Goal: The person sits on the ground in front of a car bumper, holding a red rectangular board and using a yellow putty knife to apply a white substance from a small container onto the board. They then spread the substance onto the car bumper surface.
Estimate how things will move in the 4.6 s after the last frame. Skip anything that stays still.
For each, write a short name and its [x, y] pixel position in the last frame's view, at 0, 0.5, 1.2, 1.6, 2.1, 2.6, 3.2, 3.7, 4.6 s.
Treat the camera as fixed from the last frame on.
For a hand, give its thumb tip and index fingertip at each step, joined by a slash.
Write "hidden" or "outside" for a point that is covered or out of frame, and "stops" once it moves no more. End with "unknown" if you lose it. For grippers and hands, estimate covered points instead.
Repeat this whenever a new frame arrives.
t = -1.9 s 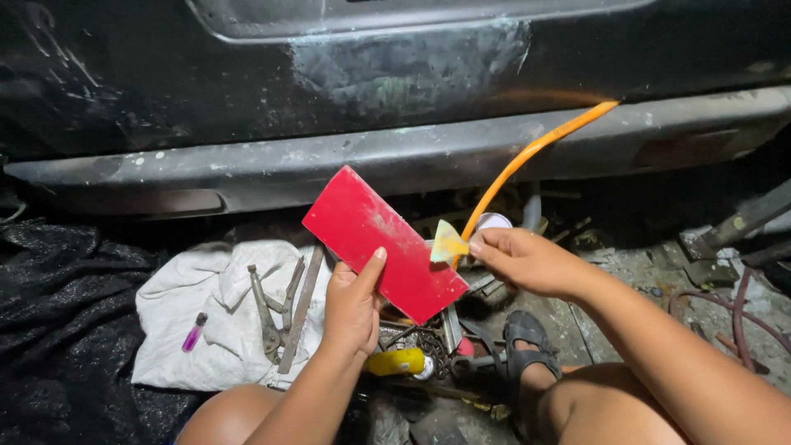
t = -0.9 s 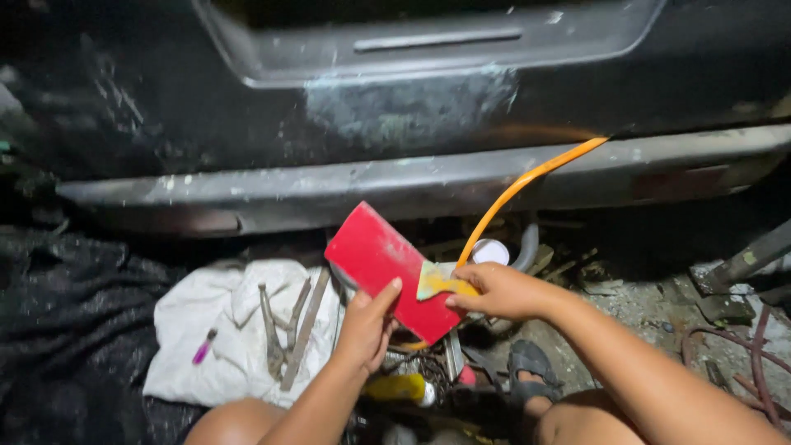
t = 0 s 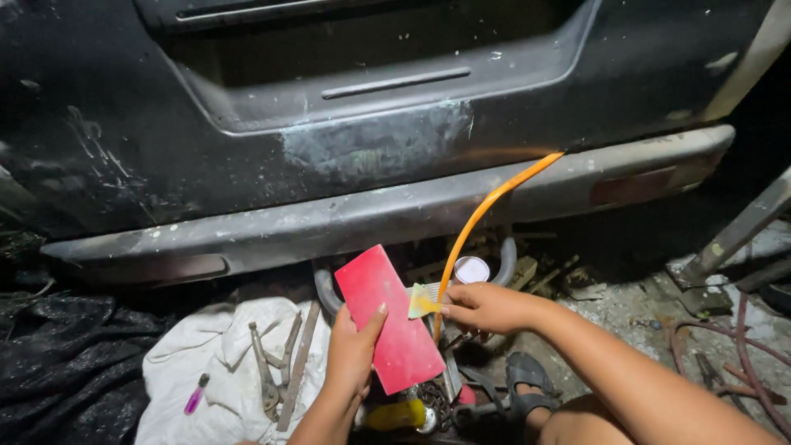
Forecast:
red rectangular board: [389, 319] [379, 313] [395, 332] [391, 336] [377, 319] [357, 303] [350, 300] [350, 291] [346, 292]
yellow putty knife: [436, 305] [435, 301] [432, 279] [439, 262] [420, 263] [423, 282] [408, 280] [393, 135] [443, 181]
left hand: [381, 305]/[374, 300] [369, 299]/[378, 294] [400, 314]/[412, 315] [399, 313]/[408, 323] [377, 300]/[388, 310] [357, 300]/[336, 280] [342, 287]/[330, 275] [341, 277]/[322, 266] [339, 281]/[321, 268]
right hand: [442, 311]/[455, 320] [433, 302]/[465, 311] [432, 280]/[444, 303] [443, 265]/[454, 290] [444, 282]/[416, 255] [435, 286]/[436, 307] [418, 279]/[428, 295] [403, 170]/[389, 145] [445, 180]/[451, 183]

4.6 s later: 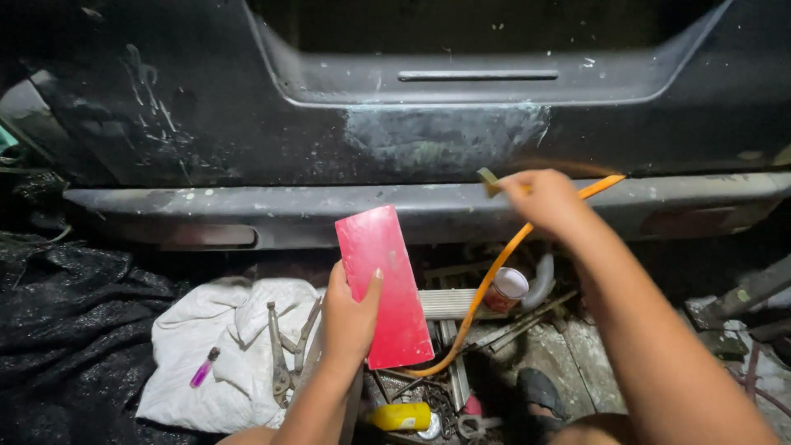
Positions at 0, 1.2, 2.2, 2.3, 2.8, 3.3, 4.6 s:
red rectangular board: [384, 288] [392, 292] [405, 292] [403, 294] [404, 296] [406, 304] [412, 307]
yellow putty knife: [499, 187] [511, 152] [549, 122] [548, 117] [554, 172] [553, 166] [545, 150]
left hand: [380, 276]/[359, 259] [391, 279]/[369, 261] [399, 277]/[391, 271] [397, 277]/[390, 272] [398, 279]/[390, 272] [403, 284]/[395, 275] [411, 289]/[402, 279]
right hand: [504, 187]/[506, 190] [522, 156]/[518, 153] [547, 138]/[543, 126] [539, 138]/[544, 131] [556, 175]/[543, 162] [553, 171]/[541, 177] [545, 153]/[533, 169]

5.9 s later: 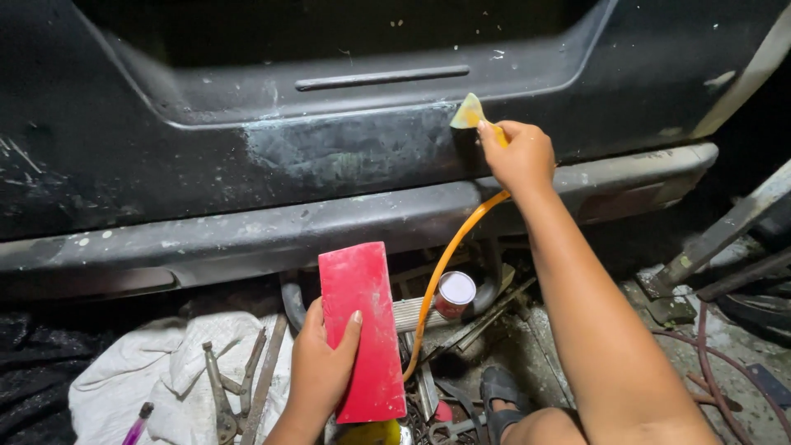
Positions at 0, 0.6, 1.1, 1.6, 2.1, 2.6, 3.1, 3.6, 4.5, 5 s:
red rectangular board: [362, 333] [345, 332] [335, 345] [368, 335] [412, 292] [412, 298] [416, 295] [404, 309] [380, 286] [342, 293]
yellow putty knife: [481, 122] [413, 235] [440, 323] [457, 309] [495, 269] [489, 270] [485, 262] [472, 273] [469, 267] [430, 288]
left hand: [357, 313]/[350, 301] [328, 310]/[335, 300] [323, 318]/[342, 309] [365, 358]/[335, 321] outside outside [252, 339]/[166, 312] unknown
right hand: [483, 124]/[489, 154] [420, 241]/[424, 244] [463, 330]/[443, 324] [438, 372]/[436, 334] [473, 318]/[489, 299] [467, 314]/[482, 297] [463, 310]/[475, 295] [464, 319]/[473, 303] [448, 307]/[463, 294] [440, 296]/[451, 320]

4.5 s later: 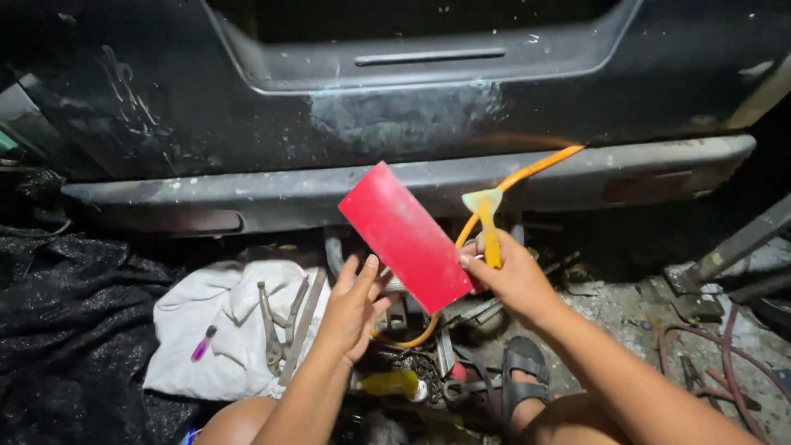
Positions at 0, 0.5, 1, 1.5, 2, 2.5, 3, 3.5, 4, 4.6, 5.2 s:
red rectangular board: [407, 237] [374, 240] [409, 270] [422, 315] [397, 302] [421, 324] [399, 305] [423, 314] [416, 319] [412, 335] [354, 264]
yellow putty knife: [487, 225] [451, 243] [445, 247] [480, 222] [448, 281] [460, 271] [456, 314] [472, 270] [473, 262] [479, 239] [441, 290]
left hand: [378, 254]/[356, 246] [376, 233]/[364, 232] [411, 262]/[402, 263] [429, 301]/[424, 292] [394, 283]/[390, 275] [424, 303]/[418, 289] [396, 280]/[405, 289] [422, 290]/[443, 308] [419, 295]/[447, 313] [412, 298]/[430, 305] [359, 259]/[344, 266]
right hand: [465, 259]/[479, 249] [459, 250]/[467, 272] [450, 249]/[467, 278] [482, 233]/[480, 261] [457, 285]/[463, 303] [466, 277]/[477, 300] [468, 318]/[469, 336] [477, 277]/[476, 303] [476, 274]/[468, 287] [485, 255]/[494, 278] [455, 292]/[467, 311]

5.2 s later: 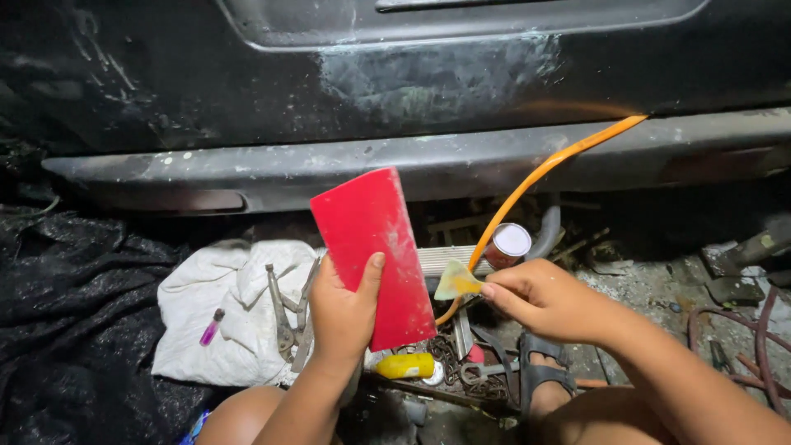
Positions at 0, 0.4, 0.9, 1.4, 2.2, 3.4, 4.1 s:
red rectangular board: [374, 257] [391, 251] [478, 286] [446, 289] [446, 316] [505, 367] [387, 298]
yellow putty knife: [472, 286] [460, 254] [518, 185] [505, 223] [526, 268] [587, 249] [510, 348]
left hand: [381, 252]/[363, 258] [394, 258]/[384, 251] [472, 292]/[469, 282] [433, 260]/[437, 260] [437, 282]/[449, 283] [504, 355]/[496, 332] [367, 273]/[368, 267]
right hand: [489, 289]/[502, 310] [466, 254]/[494, 284] [524, 192]/[534, 230] [524, 230]/[504, 247] [541, 281]/[528, 285] [603, 275]/[574, 288] [525, 356]/[511, 357]

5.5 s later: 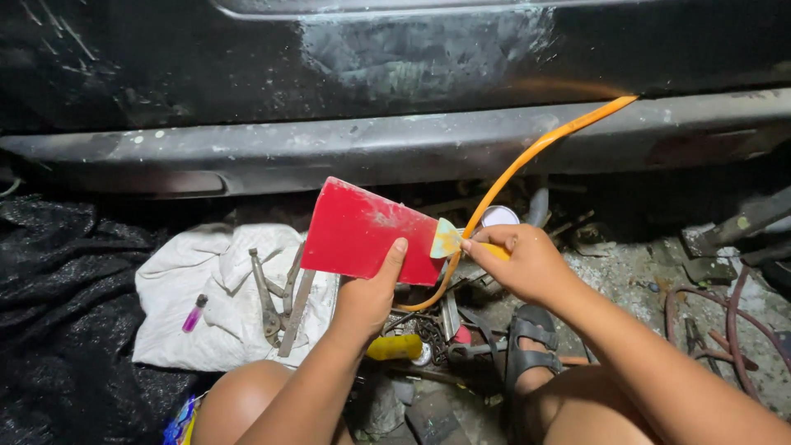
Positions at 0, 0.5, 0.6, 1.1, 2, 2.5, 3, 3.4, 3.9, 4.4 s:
red rectangular board: [374, 235] [374, 229] [387, 233] [397, 244] [407, 258] [402, 260] [446, 282] [415, 258] [428, 272] [433, 281]
yellow putty knife: [467, 245] [459, 233] [455, 234] [454, 237] [464, 251] [460, 251] [467, 236] [512, 212] [477, 233] [467, 231]
left hand: [411, 254]/[388, 260] [413, 241]/[393, 248] [416, 240]/[399, 245] [440, 266]/[409, 269] [449, 281]/[419, 268] [443, 283]/[414, 270] [463, 300]/[451, 276] [411, 243]/[411, 235] [425, 256]/[424, 247] [424, 262]/[429, 255]
right hand: [466, 248]/[465, 252] [458, 233]/[455, 241] [452, 234]/[450, 241] [455, 238]/[452, 244] [464, 250]/[460, 259] [462, 249]/[457, 260] [474, 239]/[470, 250] [521, 215]/[513, 231] [485, 250]/[472, 246] [492, 257]/[463, 226]

